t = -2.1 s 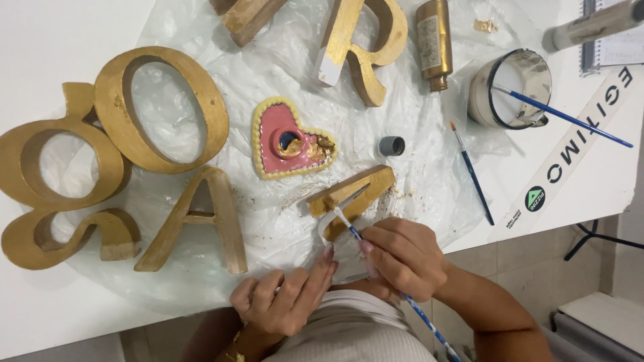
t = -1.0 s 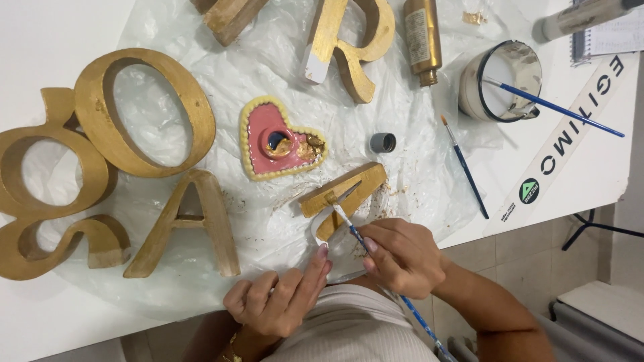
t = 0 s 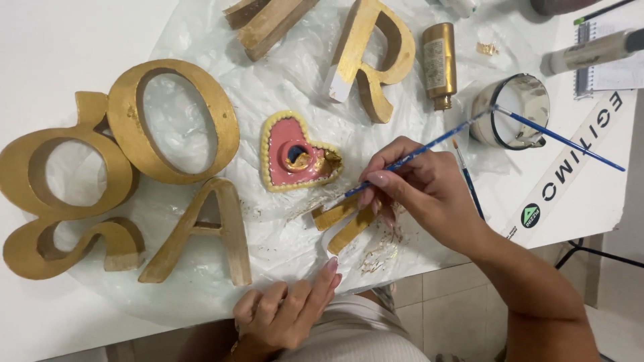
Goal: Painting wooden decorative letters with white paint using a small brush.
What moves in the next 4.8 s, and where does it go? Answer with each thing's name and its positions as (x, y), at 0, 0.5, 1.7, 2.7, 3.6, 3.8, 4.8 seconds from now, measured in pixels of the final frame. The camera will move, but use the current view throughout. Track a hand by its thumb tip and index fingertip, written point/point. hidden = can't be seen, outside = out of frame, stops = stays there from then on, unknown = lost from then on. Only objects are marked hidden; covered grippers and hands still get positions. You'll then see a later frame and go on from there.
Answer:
long blue paintbrush with paint-stained handle: (402, 162) (425, 151) (393, 316) (408, 305) (426, 296) (425, 297) (468, 235)
right hand: (375, 175)/(369, 180) (401, 163)/(394, 170) (361, 285)/(360, 277) (373, 275)/(372, 261) (398, 277)/(393, 256) (400, 279)/(392, 259) (415, 233)/(401, 230)

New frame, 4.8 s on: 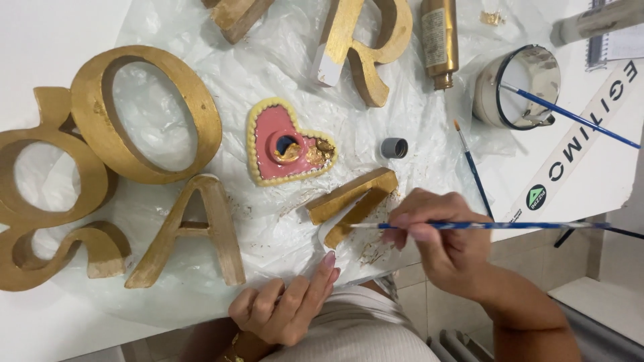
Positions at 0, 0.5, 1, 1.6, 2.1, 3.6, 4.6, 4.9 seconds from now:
long blue paintbrush with paint-stained handle: (473, 225) (501, 197) (445, 206) (421, 133) (451, 132) (382, 286) (399, 280) (407, 275)
left hand: (333, 274)/(331, 259) (333, 273)/(331, 259) (334, 273)/(332, 258) (335, 273)/(333, 257) (335, 275)/(334, 259) (336, 256)/(317, 262) (336, 268)/(330, 252) (337, 268)/(329, 253)
right hand: (416, 225)/(400, 222) (440, 185)/(420, 189) (391, 209)/(370, 207) (381, 159)/(363, 173) (406, 154)/(388, 167) (368, 288)/(358, 262) (388, 269)/(371, 250) (399, 264)/(381, 246)

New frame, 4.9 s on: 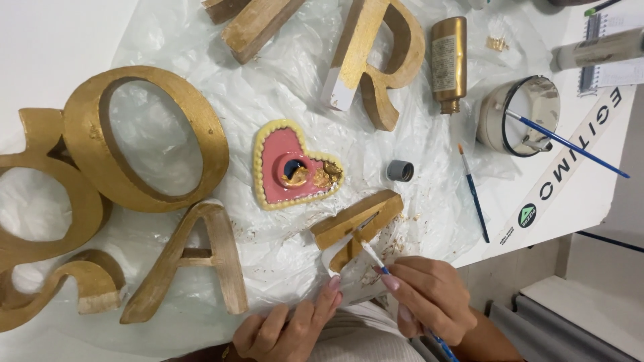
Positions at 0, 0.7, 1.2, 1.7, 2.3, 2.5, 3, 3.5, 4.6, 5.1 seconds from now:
long blue paintbrush with paint-stained handle: (418, 312) (429, 306) (447, 300) (450, 237) (516, 232) (446, 253) (475, 232) (509, 276) (488, 255) (436, 341)
right hand: (409, 300)/(391, 280) (413, 288)/(401, 267) (438, 281)/(420, 269) (414, 237)/(403, 233) (472, 221)/(463, 219) (399, 250)/(393, 242) (429, 227)/(419, 220) (484, 254)/(488, 246) (447, 255)/(434, 248) (411, 317)/(402, 312)

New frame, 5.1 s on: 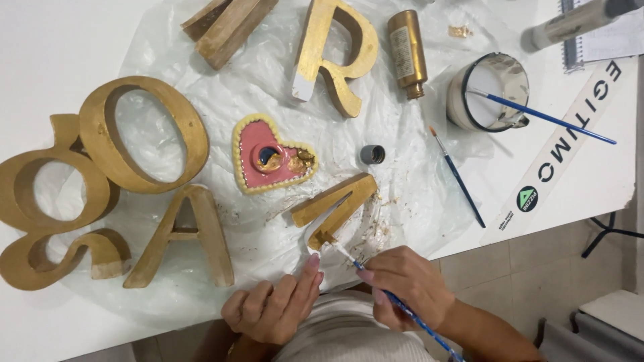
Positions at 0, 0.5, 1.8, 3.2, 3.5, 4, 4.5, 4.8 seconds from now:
long blue paintbrush with paint-stained handle: (399, 303) (386, 316) (404, 297) (437, 282) (441, 274) (446, 273) (434, 256) (445, 260)
right hand: (377, 283)/(366, 276) (358, 289)/(352, 280) (376, 267)/(368, 258) (413, 248)/(402, 249) (415, 242)/(407, 238) (418, 243)/(411, 239) (411, 224)/(403, 219) (419, 230)/(412, 225)

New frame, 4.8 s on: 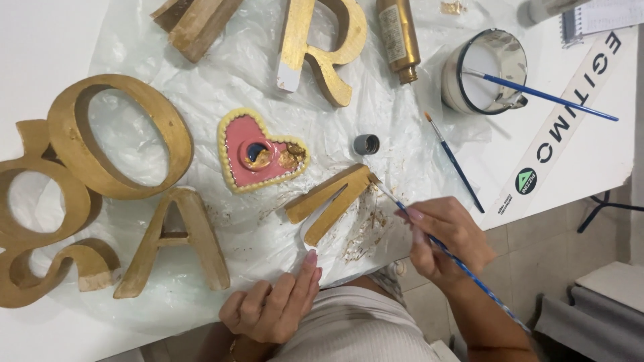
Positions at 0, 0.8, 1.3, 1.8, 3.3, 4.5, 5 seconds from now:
long blue paintbrush with paint-stained handle: (446, 251) (434, 297) (334, 194) (350, 267) (365, 261) (273, 252) (284, 259)
left hand: (316, 270)/(312, 259) (302, 283)/(295, 267) (278, 274)/(261, 288) (285, 264)/(259, 282) (298, 264)/(265, 282) (296, 260)/(267, 277) (296, 266)/(268, 277)
right hand: (418, 222)/(411, 217) (411, 278)/(412, 279) (324, 212)/(315, 220) (347, 261)/(342, 262) (355, 260)/(348, 252) (257, 249)/(270, 241) (273, 244)/(277, 246)

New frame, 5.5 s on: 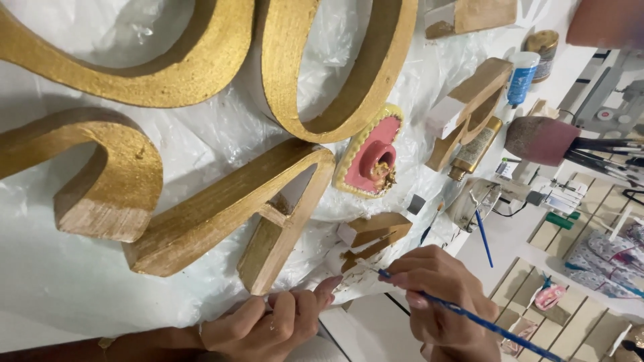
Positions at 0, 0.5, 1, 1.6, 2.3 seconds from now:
long blue paintbrush with paint-stained handle: (445, 305) (448, 306) (462, 304) (462, 306) outside
left hand: (338, 292)/(301, 289) (338, 287)/(294, 295) (338, 288)/(296, 297) (340, 291)/(294, 298) (343, 316)/(347, 312)
right hand: (416, 293)/(394, 279) (423, 294)/(401, 282) (439, 294)/(410, 282) (428, 291)/(405, 277) outside

